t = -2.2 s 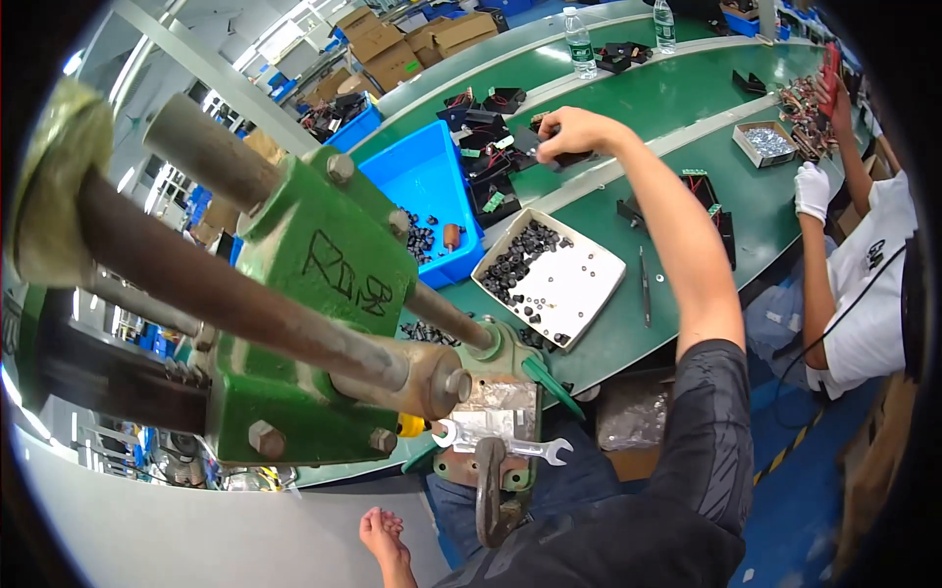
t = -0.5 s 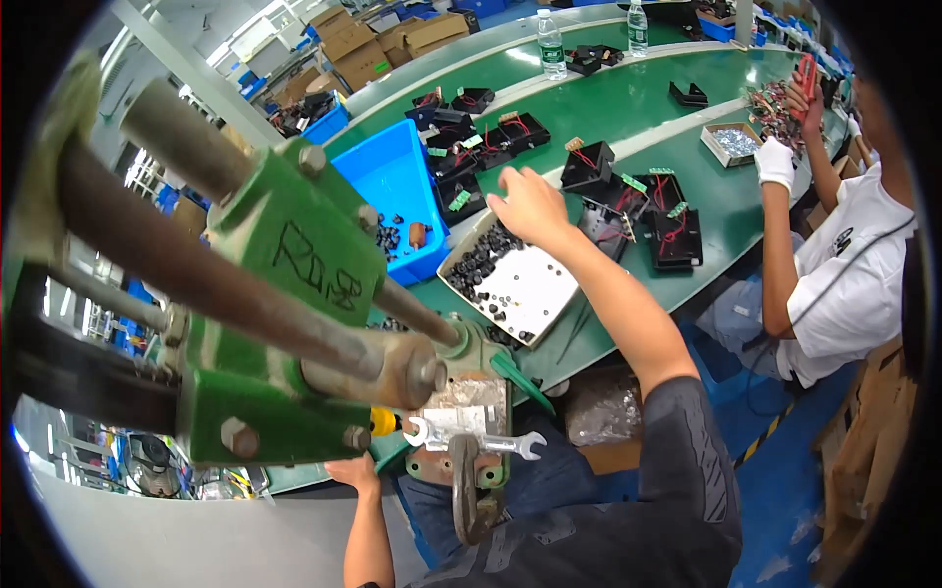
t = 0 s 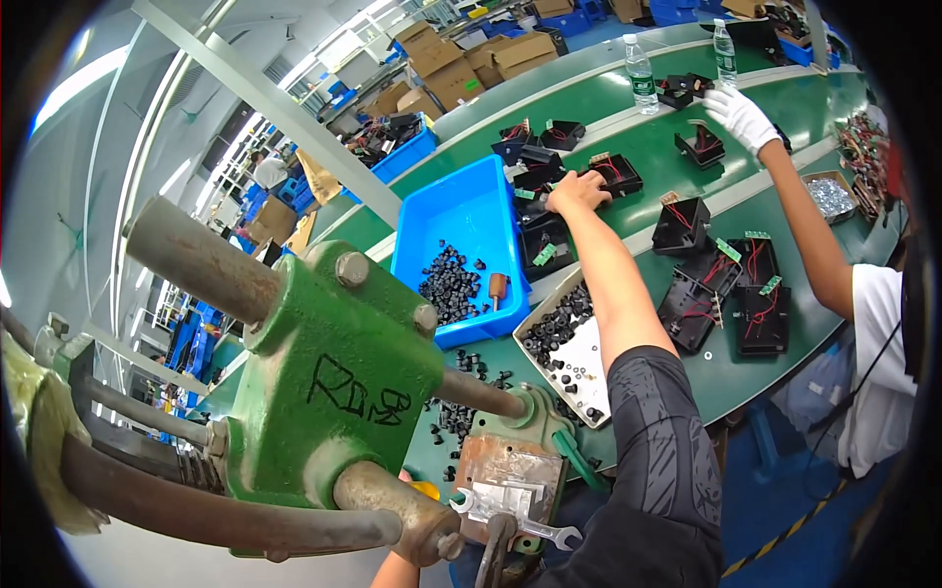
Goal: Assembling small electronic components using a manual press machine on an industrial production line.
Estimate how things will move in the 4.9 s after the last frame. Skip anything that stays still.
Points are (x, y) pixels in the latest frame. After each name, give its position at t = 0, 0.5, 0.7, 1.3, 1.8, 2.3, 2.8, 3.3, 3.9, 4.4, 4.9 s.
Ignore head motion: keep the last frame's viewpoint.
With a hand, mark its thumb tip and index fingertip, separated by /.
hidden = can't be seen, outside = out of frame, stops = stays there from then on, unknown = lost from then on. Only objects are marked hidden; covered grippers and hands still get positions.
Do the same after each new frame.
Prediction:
black housing with red wires: (618, 175) (626, 172) (638, 168) (660, 197) (775, 230) (786, 258) stops
black housing with green circuit board: (533, 204) (542, 202) (547, 191) (579, 298) (672, 277) (683, 300) stops
left hand: (387, 501)/(385, 502) (400, 471)/(398, 472) (402, 470)/(400, 470) (402, 475)/(395, 479) (404, 466)/(403, 467) (407, 468)/(405, 468) (405, 474)/(404, 480) (406, 470)/(402, 468) stops
right hand: (555, 194)/(579, 181) (565, 188)/(591, 179) (567, 180)/(597, 172) (601, 263)/(626, 236) (702, 256)/(729, 244) (696, 271)/(719, 245) (570, 222)/(569, 204) (553, 236)/(547, 215) (542, 238)/(534, 223) (570, 216)/(565, 198) (553, 207)/(555, 196)

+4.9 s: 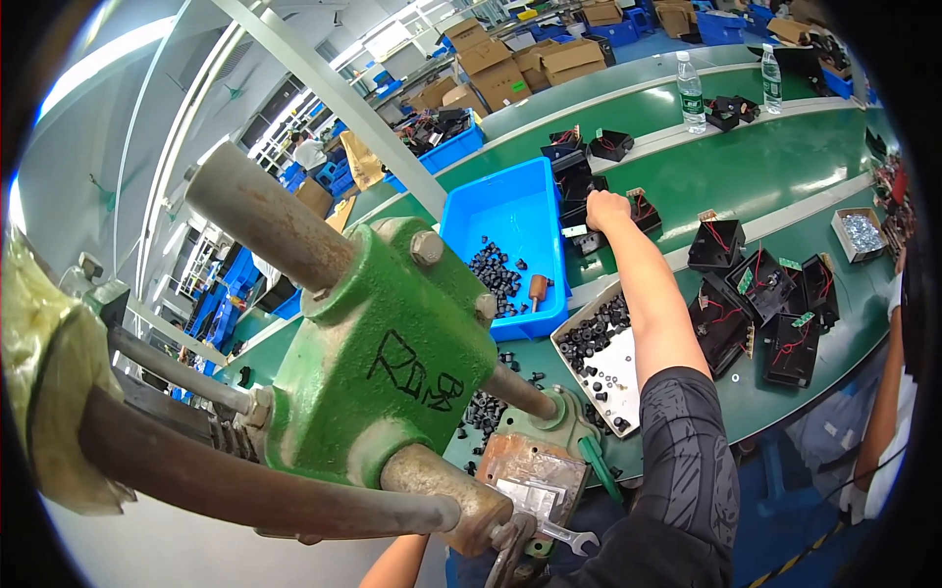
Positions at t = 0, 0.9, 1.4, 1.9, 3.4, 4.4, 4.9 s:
black housing with bracket and wires: hidden (658, 218) outside (387, 499) (423, 572) (445, 586) (446, 530)
black housing with bracket and wires: hidden (610, 159) outside (328, 452) (390, 395) stops
left hand: (417, 463)/(414, 461) (425, 458)/(422, 454) (418, 466)/(421, 463) (418, 501)/(422, 499) (398, 557)/(419, 528) (412, 539)/(440, 543) (415, 505)/(431, 493)
right hand: (597, 215)/(599, 204) (668, 202)/(645, 175) outside (377, 475)/(361, 451) outside/(428, 570) outside (607, 322)/(615, 315)

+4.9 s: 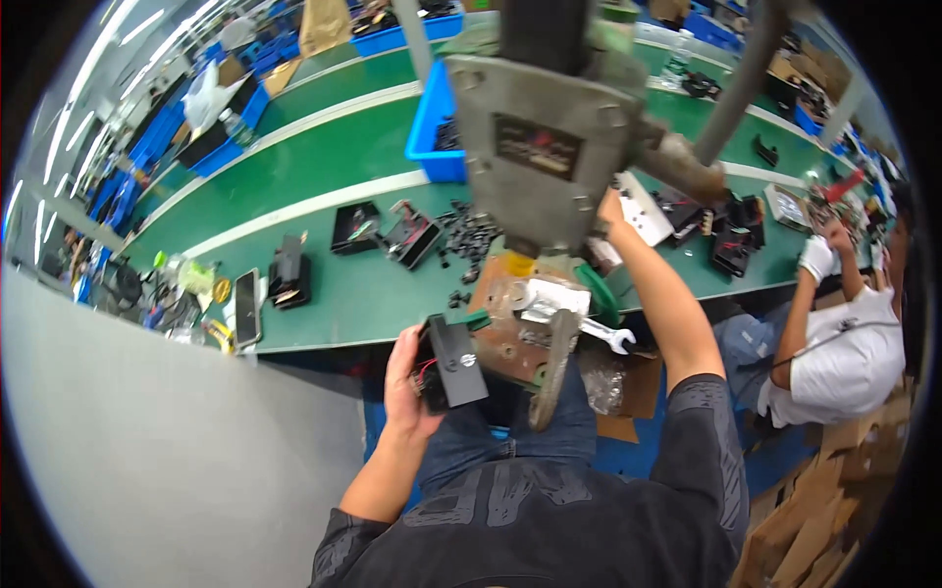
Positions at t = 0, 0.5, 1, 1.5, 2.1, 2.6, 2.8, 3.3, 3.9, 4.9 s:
black housing with bracket and wires: (449, 363) (463, 372) (473, 385) (478, 376) (473, 380) (479, 389) (478, 391) (564, 354) (735, 292) (779, 199)
small black knob: hidden (633, 276) (582, 374) (553, 396) hidden hidden hidden hidden hidden hidden
left hand: (412, 334)/(430, 319) (425, 337)/(444, 321) (448, 345)/(474, 339) (453, 345)/(482, 343) (448, 357)/(481, 351) (442, 360)/(476, 350) (440, 362)/(475, 351) (424, 383)/(450, 345) (442, 391)/(448, 387) (445, 401)/(461, 401)
right hand: (579, 192)/(585, 190) (639, 267)/(627, 262) (597, 365)/(582, 359) (566, 384)/(555, 379) (521, 426)/(517, 395) (518, 424)/(512, 398) (517, 425)/(511, 399) (622, 372)/(621, 391) (741, 311)/(737, 313) (773, 219)/(770, 221)

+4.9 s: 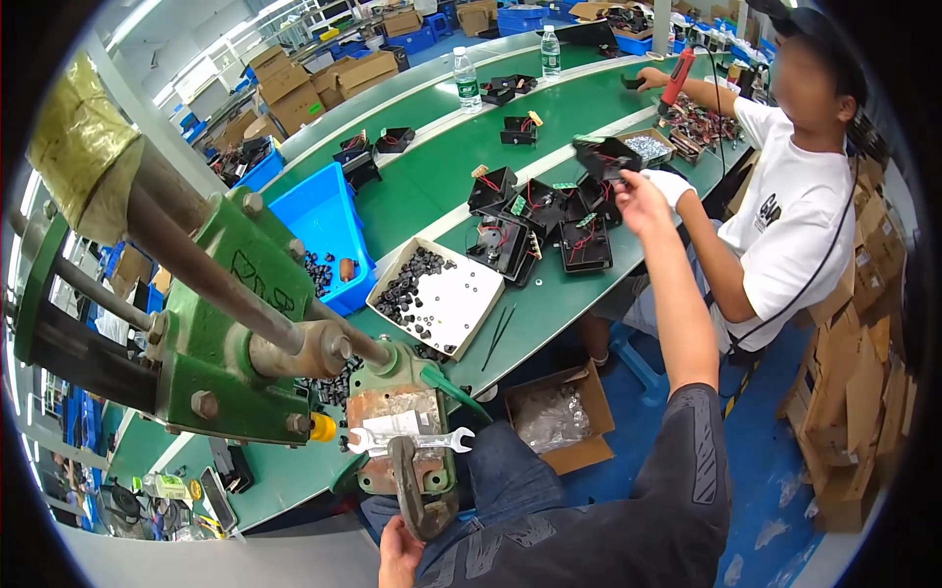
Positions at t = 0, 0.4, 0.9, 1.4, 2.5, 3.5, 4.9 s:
black housing with bracket and wires: (291, 405) (291, 405) (291, 405) (291, 405) (294, 518) (355, 546) (344, 544)
left hand: (401, 516)/(414, 510) (403, 515)/(415, 506) (410, 517)/(421, 510) (393, 509)/(398, 505) (285, 498)/(274, 488) (331, 522)/(347, 501) (320, 517)/(326, 498)
right hand: (611, 183)/(609, 188) (625, 165)/(622, 167) (609, 182)/(607, 181) (528, 265)/(528, 256) (402, 520)/(374, 496) (384, 537)/(360, 536) (400, 495)/(391, 490)

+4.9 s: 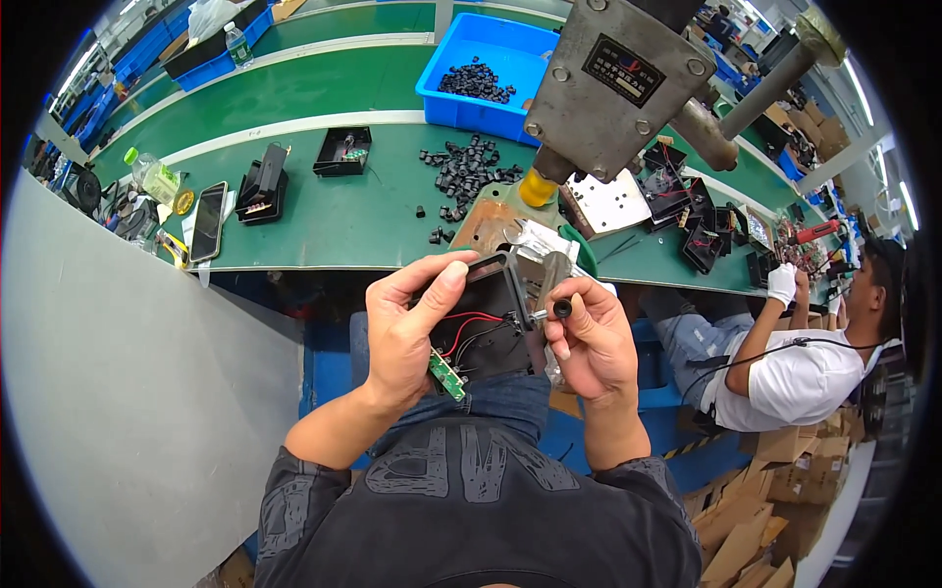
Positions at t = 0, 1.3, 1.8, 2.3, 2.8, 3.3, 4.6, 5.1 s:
black housing with bracket and wires: (483, 320) (410, 302) (374, 332) (502, 236) (513, 240) (504, 242) (396, 195) (352, 86)
small black knob: (562, 309) (442, 247) (475, 231) (498, 221) (512, 222) (522, 214) (439, 181) hidden
press lever with taped grip: (768, 88) (768, 88) (768, 88) (768, 88) (768, 88) (782, 87) (792, 96) hidden
left hand: (458, 275)/(473, 259) (403, 308)/(406, 265) (356, 301)/(364, 272) (489, 270)/(473, 220) (506, 274)/(498, 222) (514, 271)/(503, 217) (438, 242)/(423, 188) (357, 128)/(359, 118)
right hand: (575, 300)/(558, 291) (473, 334)/(477, 281) (477, 348)/(459, 319) (528, 332)/(534, 302) (606, 339)/(617, 305) unknown

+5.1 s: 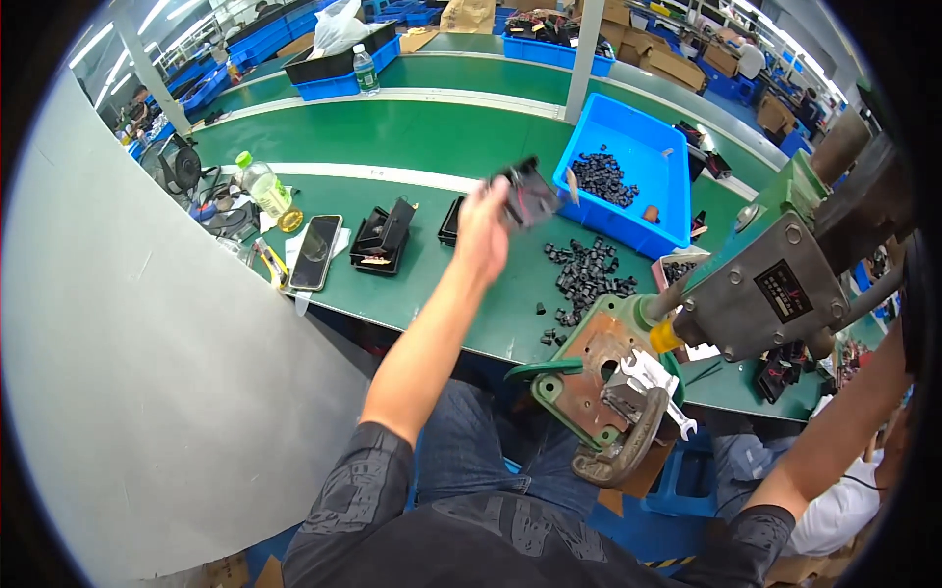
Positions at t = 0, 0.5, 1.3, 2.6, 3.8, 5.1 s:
black housing with bracket and wires: (527, 196) (513, 154) stops
black housing with bracket and wires: (452, 222) (452, 222) (530, 355) (616, 449) (544, 414) (586, 415)
small black knob: hidden hidden hidden hidden (725, 319) (626, 389)
left hand: (494, 209)/(496, 196) (445, 250)/(433, 234) (504, 353)/(518, 310) (584, 409)/(584, 392) (521, 370)/(538, 357) (572, 384)/(563, 358)

